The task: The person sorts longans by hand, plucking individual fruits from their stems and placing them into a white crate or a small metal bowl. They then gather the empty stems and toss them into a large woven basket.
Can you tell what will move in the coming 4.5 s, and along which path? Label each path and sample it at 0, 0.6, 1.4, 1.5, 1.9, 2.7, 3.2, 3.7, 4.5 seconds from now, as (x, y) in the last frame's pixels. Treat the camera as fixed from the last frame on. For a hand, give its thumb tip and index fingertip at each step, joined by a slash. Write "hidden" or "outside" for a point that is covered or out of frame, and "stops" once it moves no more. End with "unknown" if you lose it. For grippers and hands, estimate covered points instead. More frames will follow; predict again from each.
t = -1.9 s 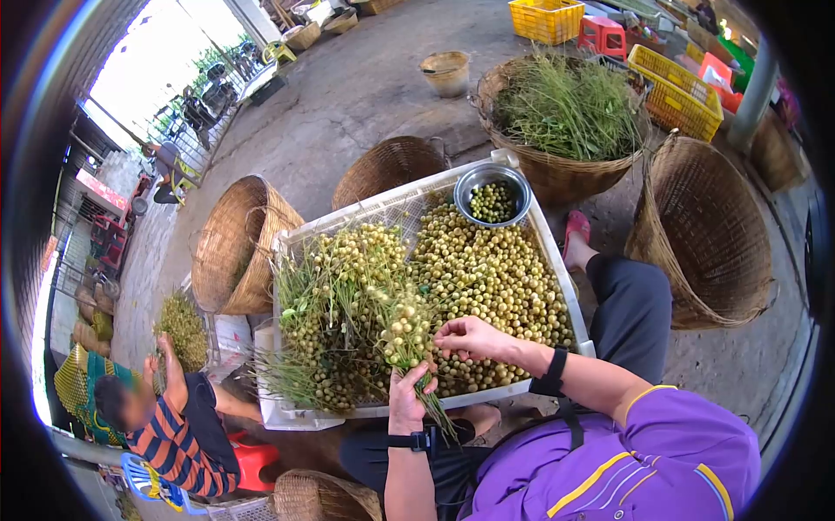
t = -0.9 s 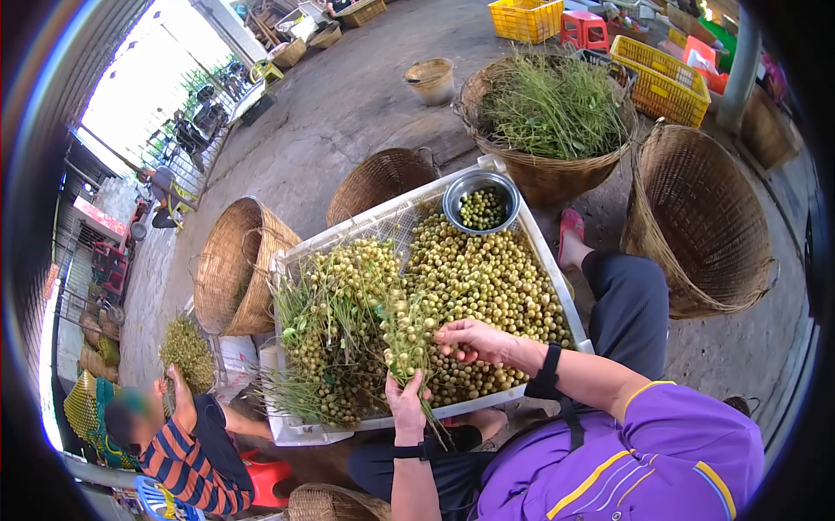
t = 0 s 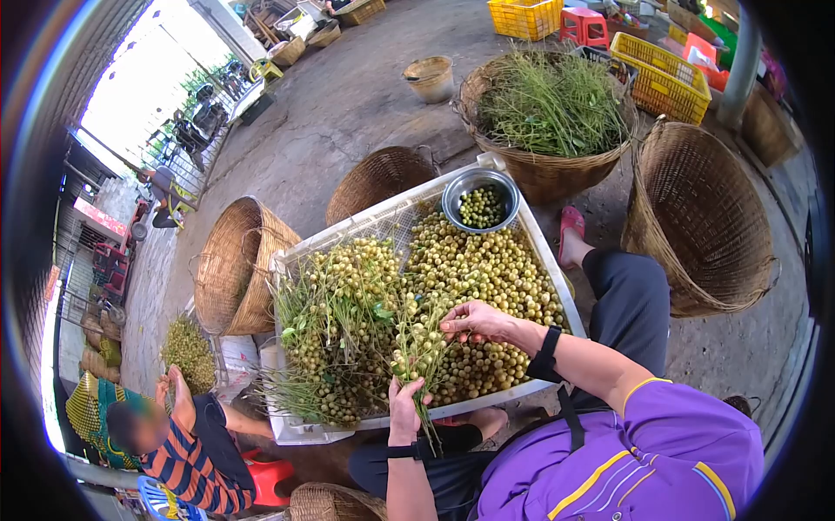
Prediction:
left hand: (417, 378)/(412, 365) (409, 365)/(392, 349) (418, 367)/(418, 336) (417, 367)/(405, 333) (414, 361)/(400, 325) (413, 361)/(412, 346) (411, 370)/(411, 359) (417, 371)/(413, 362) (418, 374)/(416, 370)
right hand: (442, 326)/(445, 329) (465, 317)/(459, 318) (426, 352)/(438, 337) (430, 364)/(438, 335) (427, 341)/(433, 332) (425, 341)/(430, 330) (438, 322)/(429, 328) (419, 353)/(417, 340) (441, 330)/(436, 329)

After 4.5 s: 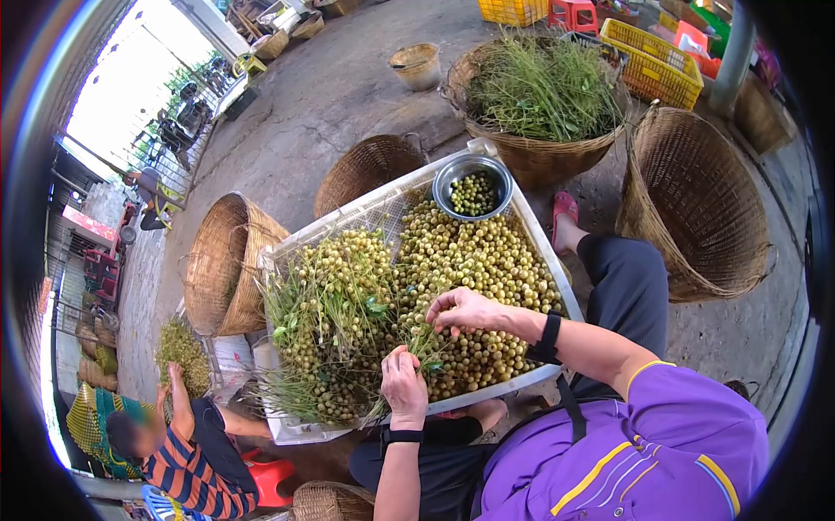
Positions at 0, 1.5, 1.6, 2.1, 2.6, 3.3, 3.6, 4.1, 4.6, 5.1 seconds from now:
bunch of longan stems with fruit: (417, 349) (416, 344) (417, 345) (418, 345) (409, 349) (404, 334) (407, 335) (407, 341) (409, 341) (378, 350)
left hand: (416, 370)/(413, 365) (421, 364)/(413, 355) (424, 365)/(414, 357) (422, 362)/(416, 357) (415, 357)/(413, 353) (394, 347)/(405, 356) (400, 347)/(406, 343) (406, 353)/(400, 354) (399, 353)/(393, 354) (376, 378)/(388, 376)
right hand: (438, 323)/(432, 322) (447, 337)/(447, 343) (437, 345)/(432, 349) (427, 350)/(426, 349) (420, 363)/(414, 348) (428, 338)/(423, 338) (414, 350)/(415, 335) (419, 354)/(419, 347) (419, 342)/(416, 344) (446, 306)/(441, 296)

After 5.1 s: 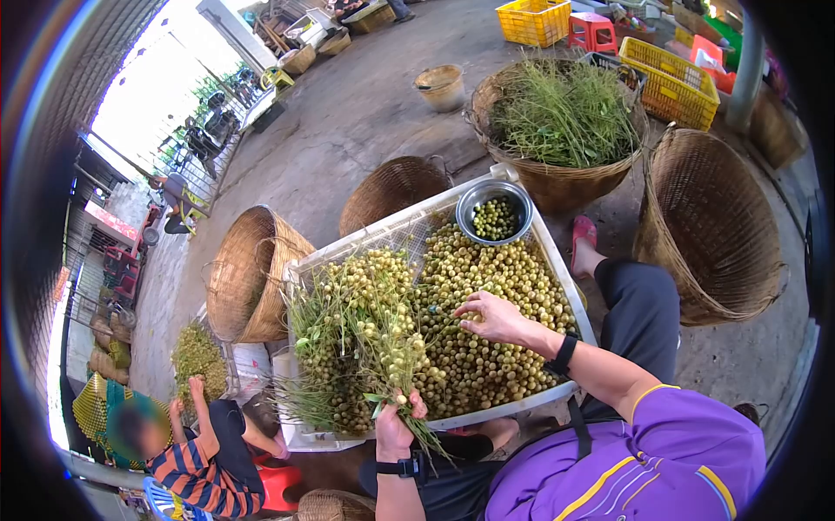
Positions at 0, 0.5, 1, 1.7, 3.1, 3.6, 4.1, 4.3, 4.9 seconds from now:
bunch of longan stems with fruit: (397, 365) (416, 368) (425, 368) (430, 368) (407, 355) (416, 348) (423, 354) (419, 349) (407, 351)
left hand: (394, 391)/(405, 390) (428, 396)/(426, 383) (428, 385)/(420, 377) (427, 385)/(425, 374) (396, 381)/(403, 382) (410, 372)/(414, 374) (424, 368)/(426, 374) (417, 373)/(419, 376) (408, 371)/(409, 376)
right hand: (464, 326)/(460, 317) (443, 353)/(435, 346) (439, 353)/(438, 349) (464, 344)/(450, 349) (493, 223)/(493, 230) (442, 312)/(430, 339) (431, 309)/(440, 322) (459, 279)/(458, 306) (428, 346)/(431, 357)

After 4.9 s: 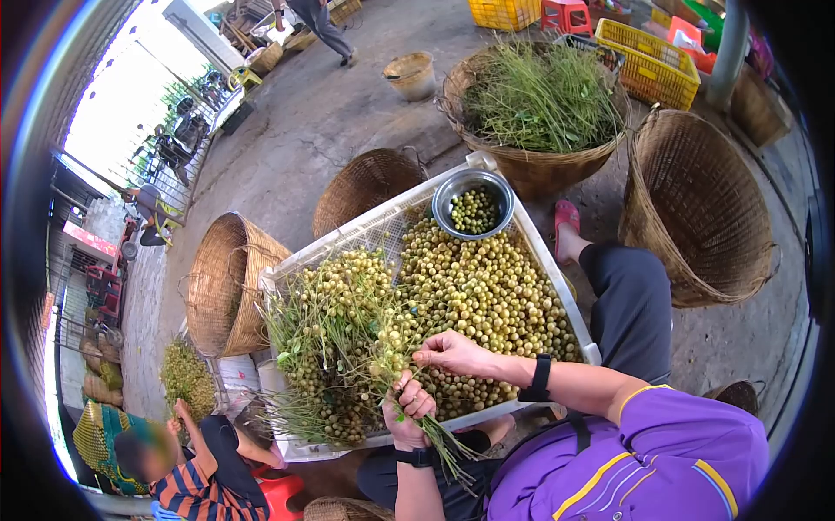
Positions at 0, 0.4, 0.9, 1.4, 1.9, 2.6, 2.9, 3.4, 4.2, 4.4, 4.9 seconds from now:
bunch of longan stems with fruit: (391, 362) (392, 365) (402, 361) (391, 369) (399, 363) (399, 352) (400, 347) (403, 351) (400, 357) (402, 357) (404, 365)
left hand: (395, 383)/(396, 389) (396, 384)/(399, 392) (405, 374)/(421, 375) (396, 388)/(406, 382) (397, 380)/(408, 389) (403, 380)/(407, 373) (400, 366)/(406, 370) (402, 393)/(409, 378) (403, 370)/(420, 369) (405, 371)/(416, 368) (415, 383)/(414, 380)
right hand: (413, 355)/(418, 365) (421, 347)/(415, 351) (411, 357)/(417, 357) (410, 356)/(409, 357) (410, 357)/(416, 360) (405, 358)/(413, 352) (410, 351)/(412, 349) (421, 360)/(421, 348) (417, 336)/(420, 341) (417, 333)/(424, 342) (421, 332)/(425, 335)

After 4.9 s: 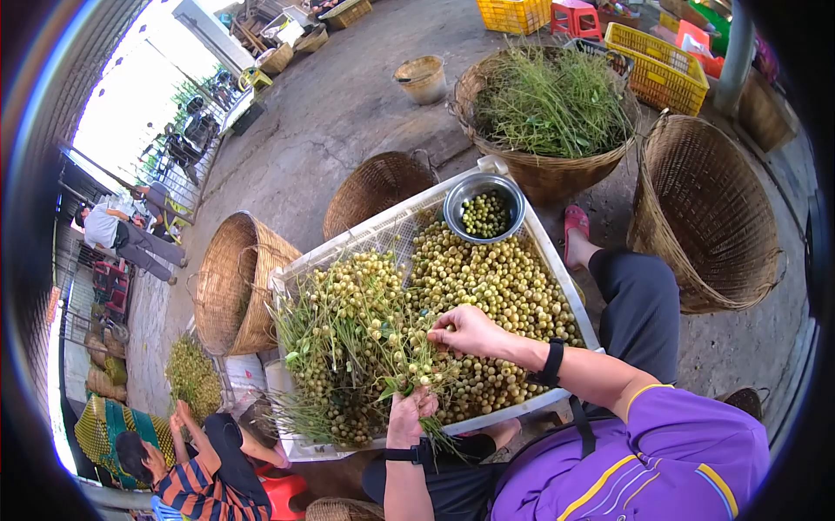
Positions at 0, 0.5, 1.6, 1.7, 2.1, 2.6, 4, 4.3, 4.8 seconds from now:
bunch of longan stems with fruit: (414, 367) (402, 362) (418, 357) (419, 360) (420, 369) (415, 372) (412, 382) (412, 379) (395, 377)
left hand: (424, 385)/(422, 383) (415, 381)/(417, 376) (432, 371)/(433, 373) (436, 376)/(439, 379) (437, 379)/(441, 388) (437, 380)/(437, 383) (418, 406)/(415, 398) (406, 406)/(405, 392) (383, 404)/(391, 396)
right hand: (431, 334)/(435, 338) (439, 333)/(433, 319) (441, 355)/(434, 350) (446, 357)/(438, 352) (455, 371)/(448, 367) (447, 369)/(444, 357) (469, 355)/(466, 363) (482, 322)/(473, 330) (469, 325)/(457, 327)

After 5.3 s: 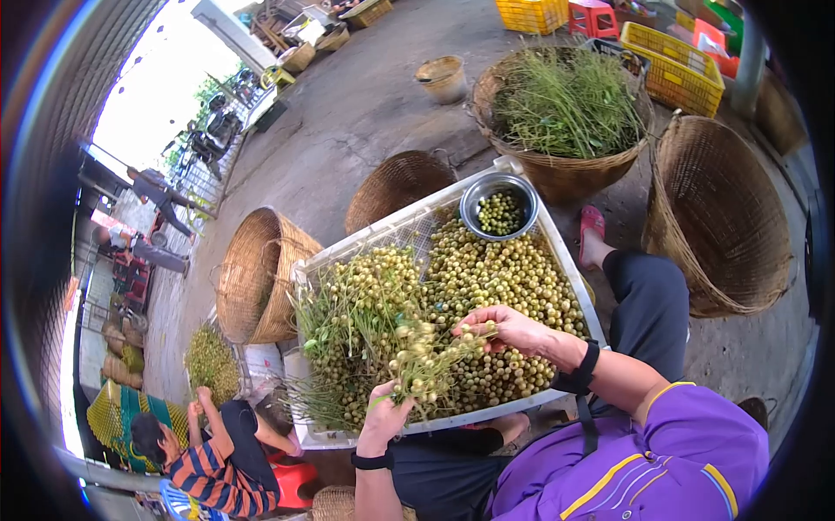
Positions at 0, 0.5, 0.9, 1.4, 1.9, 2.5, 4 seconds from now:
bunch of longan stems with fruit: (425, 365) (434, 378) (434, 386) (441, 385) (445, 376) (444, 377) (425, 356)
left hand: (412, 395)/(411, 386) (424, 403)/(418, 388) (435, 394)/(430, 383) (442, 388)/(437, 383) (437, 400)/(431, 393) (433, 389)/(440, 383) (428, 366)/(433, 365)
right hand: (469, 329)/(457, 333) (484, 307)/(477, 309) (448, 393)/(443, 381) (449, 384)/(450, 377) (499, 225)/(493, 219) (451, 350)/(417, 355) (441, 345)/(452, 339)

